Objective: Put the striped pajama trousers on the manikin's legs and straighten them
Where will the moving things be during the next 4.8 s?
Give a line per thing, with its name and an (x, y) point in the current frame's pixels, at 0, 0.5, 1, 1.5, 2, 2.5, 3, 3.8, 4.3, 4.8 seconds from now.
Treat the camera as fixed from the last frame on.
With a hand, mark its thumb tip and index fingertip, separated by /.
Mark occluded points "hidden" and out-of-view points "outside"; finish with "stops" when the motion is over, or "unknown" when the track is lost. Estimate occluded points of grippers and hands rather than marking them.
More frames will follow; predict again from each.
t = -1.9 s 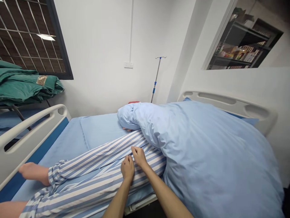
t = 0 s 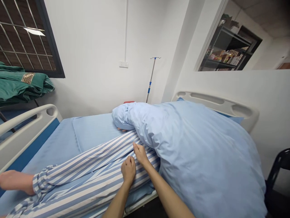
blue and white striped pajama trousers: (104, 174) (105, 173) (106, 170) (105, 172) (106, 170) (105, 170) (105, 169) (96, 176) (100, 178) (97, 176)
left hand: (131, 158)/(133, 161) (133, 157)/(134, 161) (137, 154)/(139, 157) (137, 154)/(137, 156) (138, 154)/(138, 156) (145, 141)/(147, 148) (141, 149)/(144, 154) (141, 151)/(145, 156) (70, 182)/(72, 189) (39, 204)/(47, 200)
right hand: (134, 145)/(135, 154) (136, 149)/(136, 158) (141, 148)/(140, 155) (140, 144)/(142, 152) (141, 148)/(141, 155) (144, 146)/(141, 152) (144, 146)/(143, 153) (146, 146)/(144, 151) (144, 148)/(144, 154) (142, 149)/(142, 155)

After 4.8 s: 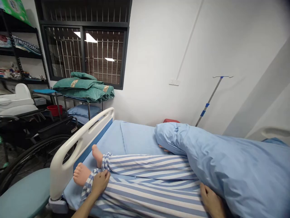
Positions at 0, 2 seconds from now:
blue and white striped pajama trousers: (145, 183) (152, 184)
right hand: (200, 186)/(200, 193) (110, 168)/(106, 175)

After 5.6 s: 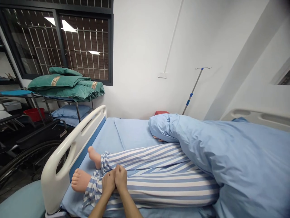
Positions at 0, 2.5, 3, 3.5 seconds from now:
left hand: (114, 173)/(115, 172) (124, 166)/(126, 172) (123, 170)/(125, 173) (125, 166)/(126, 172)
right hand: (118, 165)/(116, 173) (127, 163)/(123, 170) (126, 160)/(124, 170) (128, 164)/(124, 171)

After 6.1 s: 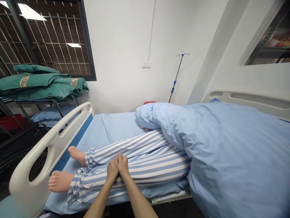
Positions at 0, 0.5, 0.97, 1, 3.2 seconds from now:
right hand: (121, 151)/(119, 161) (119, 150)/(119, 159) (120, 155)/(119, 164) (120, 154)/(119, 164) (128, 154)/(125, 161)

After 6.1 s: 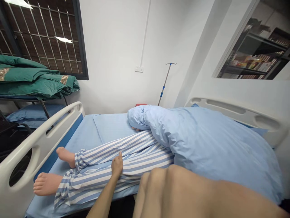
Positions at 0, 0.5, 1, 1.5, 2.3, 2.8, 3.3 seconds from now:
blue and white striped pajama trousers: (118, 162) (118, 162) (119, 162) (126, 160) (124, 159) (125, 159) (127, 159)

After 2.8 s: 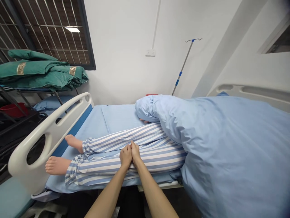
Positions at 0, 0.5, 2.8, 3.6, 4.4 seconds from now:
right hand: (132, 140)/(133, 147) (132, 144)/(132, 151) (140, 143)/(141, 149) (140, 142)/(142, 150) (143, 143)/(144, 150)

